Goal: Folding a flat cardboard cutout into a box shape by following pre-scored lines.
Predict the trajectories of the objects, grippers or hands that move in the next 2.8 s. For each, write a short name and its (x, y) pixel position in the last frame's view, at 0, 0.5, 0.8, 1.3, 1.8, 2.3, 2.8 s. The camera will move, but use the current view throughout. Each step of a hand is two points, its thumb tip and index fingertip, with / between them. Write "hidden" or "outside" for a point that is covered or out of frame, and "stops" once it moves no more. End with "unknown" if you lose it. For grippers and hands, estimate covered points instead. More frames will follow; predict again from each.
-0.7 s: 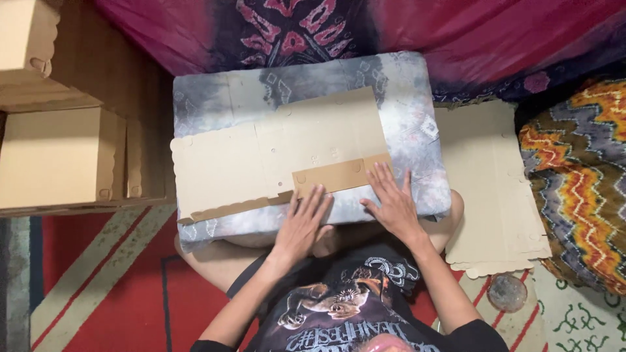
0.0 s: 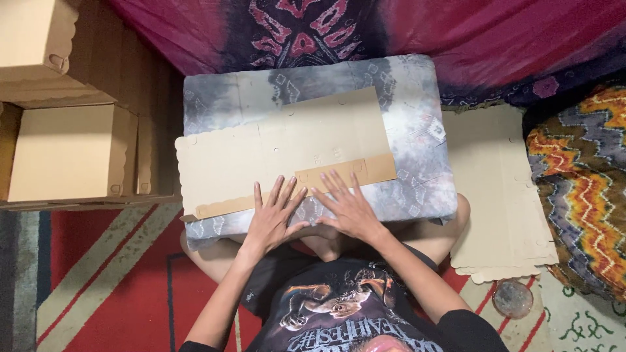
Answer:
flat cardboard box cutout: (287, 154) (297, 156) (303, 157) stops
left hand: (312, 224)/(306, 190) (328, 236)/(323, 196) (328, 231)/(325, 196) (276, 235)/(266, 203) (256, 236)/(232, 211) (262, 233)/(241, 200) (275, 243)/(263, 207)
right hand: (314, 223)/(311, 189) (322, 237)/(323, 198) (322, 227)/(324, 197) (321, 220)/(322, 197) (304, 213)/(299, 194) (299, 223)/(294, 196) (265, 244)/(260, 209)

